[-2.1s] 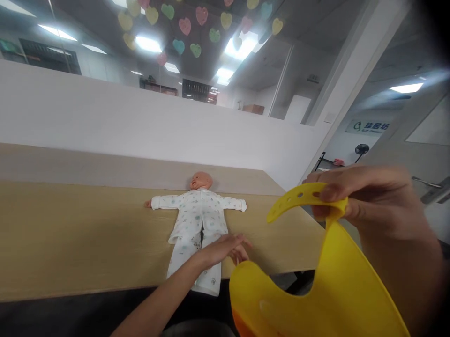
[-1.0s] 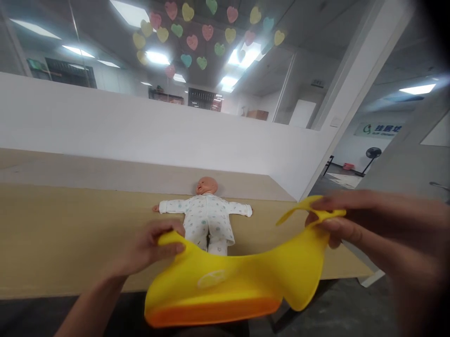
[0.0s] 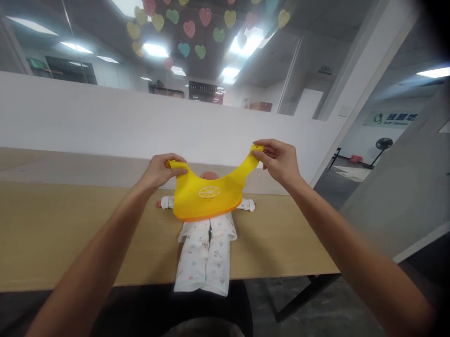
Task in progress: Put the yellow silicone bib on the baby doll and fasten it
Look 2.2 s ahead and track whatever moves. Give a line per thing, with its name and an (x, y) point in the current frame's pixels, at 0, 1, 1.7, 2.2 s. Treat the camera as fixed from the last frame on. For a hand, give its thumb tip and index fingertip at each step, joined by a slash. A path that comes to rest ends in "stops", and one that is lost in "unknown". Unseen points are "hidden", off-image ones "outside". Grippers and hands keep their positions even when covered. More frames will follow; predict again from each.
left hand: (188, 170)/(185, 164) (194, 167)/(192, 160) (197, 167)/(195, 159) (198, 171)/(199, 165)
right hand: (252, 152)/(252, 145) (246, 147)/(246, 142) (248, 144)/(248, 137) (239, 154)/(237, 149)

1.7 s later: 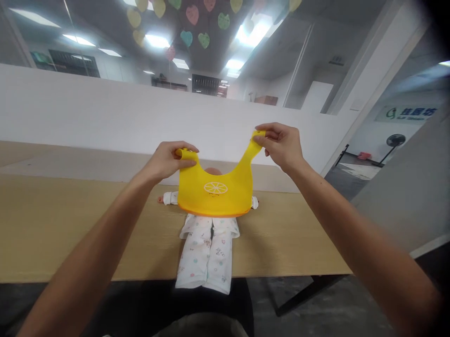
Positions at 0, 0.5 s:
right hand: (254, 138)/(254, 131) (243, 149)/(241, 144)

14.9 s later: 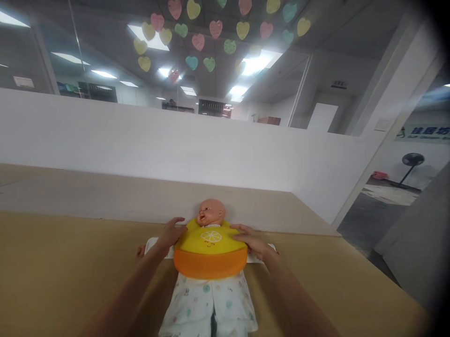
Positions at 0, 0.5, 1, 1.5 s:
left hand: (187, 228)/(185, 219) (180, 239)/(181, 234) (180, 248)/(180, 253) unknown
right hand: (233, 235)/(231, 227) (244, 241)/(239, 235) (246, 257)/(244, 247) (262, 258)/(259, 259)

